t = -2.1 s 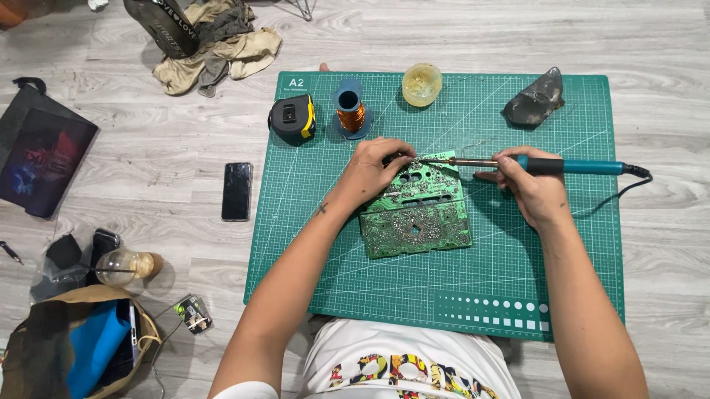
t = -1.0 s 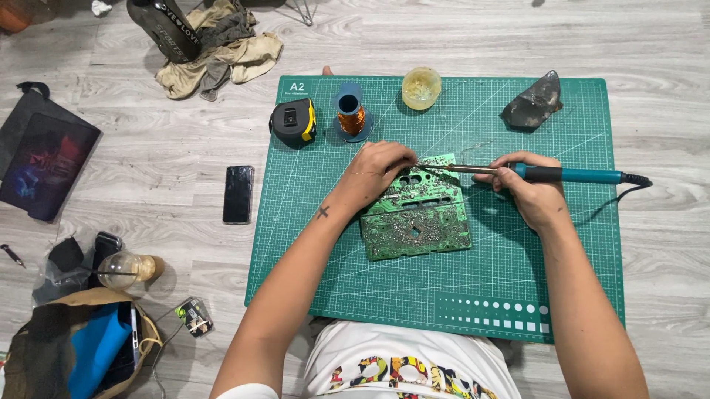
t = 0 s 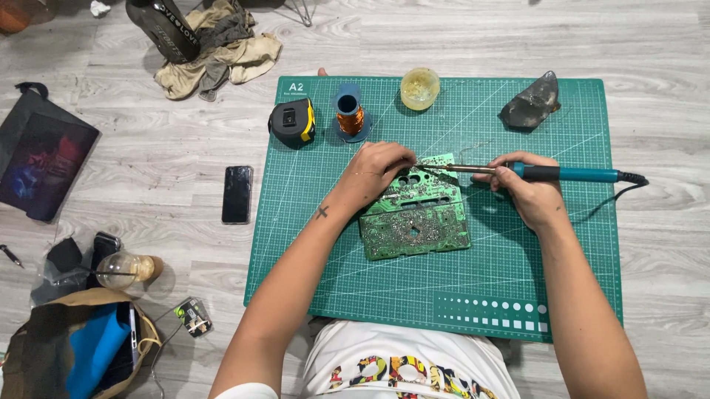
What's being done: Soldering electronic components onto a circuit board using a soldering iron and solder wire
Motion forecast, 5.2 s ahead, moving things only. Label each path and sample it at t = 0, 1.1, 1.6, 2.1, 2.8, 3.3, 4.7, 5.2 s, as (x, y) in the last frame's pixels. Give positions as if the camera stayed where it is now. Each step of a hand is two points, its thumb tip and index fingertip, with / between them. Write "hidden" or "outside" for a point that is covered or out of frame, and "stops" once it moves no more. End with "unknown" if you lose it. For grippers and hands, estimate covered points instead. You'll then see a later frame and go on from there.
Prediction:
teal soldering iron: (524, 172) (525, 169) (528, 164) (523, 168) (514, 201) (533, 176) (488, 225) (535, 191)
left hand: (412, 162)/(418, 160) (412, 163)/(417, 161) (399, 163)/(405, 160) (363, 188)/(366, 183) (384, 169)/(389, 161) (356, 207)/(358, 203) (442, 156)/(444, 155) (376, 226)/(381, 221)
right hand: (494, 167)/(489, 161) (498, 163)/(493, 158) (506, 156)/(500, 149) (509, 163)/(498, 158) (504, 216)/(490, 212) (522, 182)/(512, 177) (479, 248)/(466, 245) (520, 201)/(510, 198)

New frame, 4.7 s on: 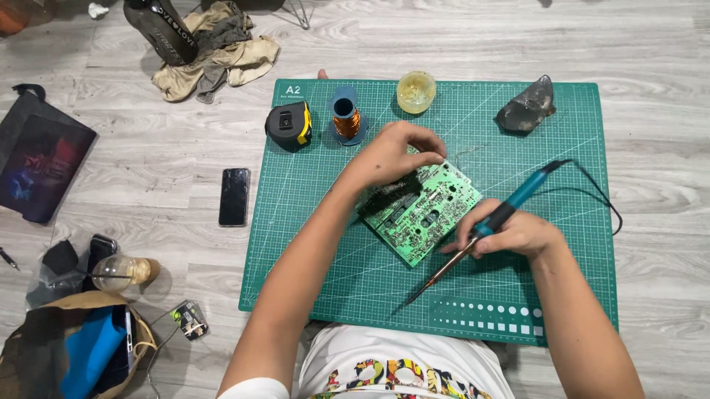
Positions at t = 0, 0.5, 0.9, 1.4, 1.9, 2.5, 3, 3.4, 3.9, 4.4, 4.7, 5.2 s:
teal soldering iron: (486, 227) (533, 194) (519, 207) (521, 204) (540, 175) (539, 171) (539, 167) (538, 173) (520, 183) (519, 180) (518, 179) (527, 187)
green circuit board: (419, 205) (418, 202) (415, 193) (410, 186) (410, 185) (409, 190) (411, 202) (410, 207) stops
thin piece of solder wire: hidden hidden hidden (371, 171) (369, 189) (366, 182) (353, 188) (352, 196) (354, 196) (381, 199) stops
left hand: (441, 159)/(443, 157) (375, 227)/(380, 223) (379, 200)/(384, 194) (397, 179)/(400, 173) (398, 192)/(400, 187) (392, 187)/(392, 186) (382, 205)/(380, 205) (376, 224)/(380, 218) (378, 223)/(380, 218) (408, 205)/(411, 203) stops
right hand: (478, 250)/(465, 247) (518, 204)/(508, 201) (505, 227)/(495, 222) (507, 223)/(496, 217) (527, 178)/(518, 170) (532, 169)/(524, 162) (536, 164)/(529, 157) (533, 174)/(521, 167) (512, 187)/(500, 183) (511, 181)/(499, 177) (507, 181)/(496, 177) (509, 188)/(499, 186)

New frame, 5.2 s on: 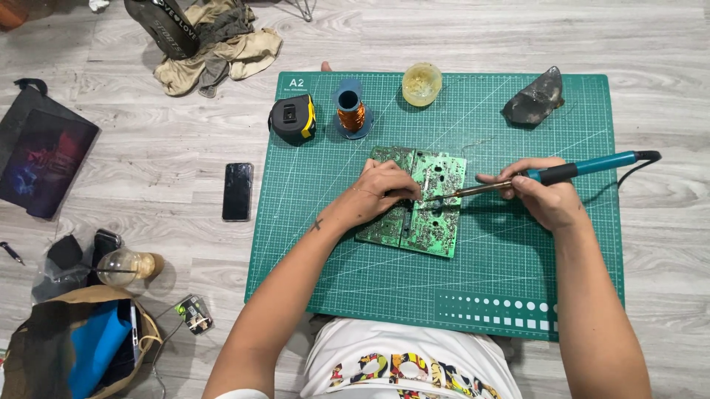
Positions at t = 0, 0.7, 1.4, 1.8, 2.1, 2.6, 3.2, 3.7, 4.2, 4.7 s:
teal soldering iron: (532, 178) (529, 180) (528, 181) (528, 180) (528, 180) (529, 180) (526, 164) (508, 168) (514, 178) (490, 129)
green circuit board: (410, 202) (410, 202) (410, 202) (410, 202) (410, 202) (410, 202) (410, 202) (408, 201) (410, 199) (391, 129)
thin piece of solder wire: (385, 196) (384, 200) (392, 187) (391, 191) (391, 194) (391, 193) hidden hidden (344, 180) (348, 94)
left hand: (414, 199)/(419, 198) (415, 203)/(420, 201) (417, 203)/(423, 199) (415, 204)/(423, 199) (413, 204)/(423, 198) (415, 203)/(422, 199) (377, 213)/(378, 209) (371, 220)/(372, 217) (375, 198)/(375, 194) (375, 107)/(376, 107)
right hand: (514, 180)/(503, 178) (502, 184)/(497, 180) (500, 184)/(495, 181) (501, 184)/(495, 181) (502, 184)/(495, 181) (505, 184)/(498, 180) (511, 161)/(501, 162) (490, 169)/(483, 171) (496, 185)/(484, 184) (474, 148)/(462, 147)

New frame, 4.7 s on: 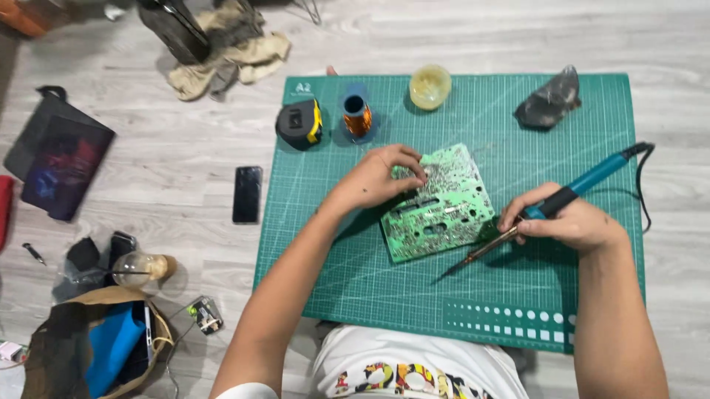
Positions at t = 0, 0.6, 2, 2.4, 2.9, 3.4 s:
teal soldering iron: (537, 214) (540, 181) (552, 196) stops
green circuit board: (435, 204) (427, 203) (432, 220) stops
thin piece of solder wire: (395, 174) (404, 196) (406, 219) stops
left hand: (421, 187)/(421, 186) (427, 198)/(433, 191) (435, 218)/(440, 211) stops
right hand: (520, 231)/(507, 228) (522, 188)/(511, 184) (533, 201)/(519, 196) (530, 201)/(518, 196) (530, 204)/(517, 198) (523, 204)/(514, 199)

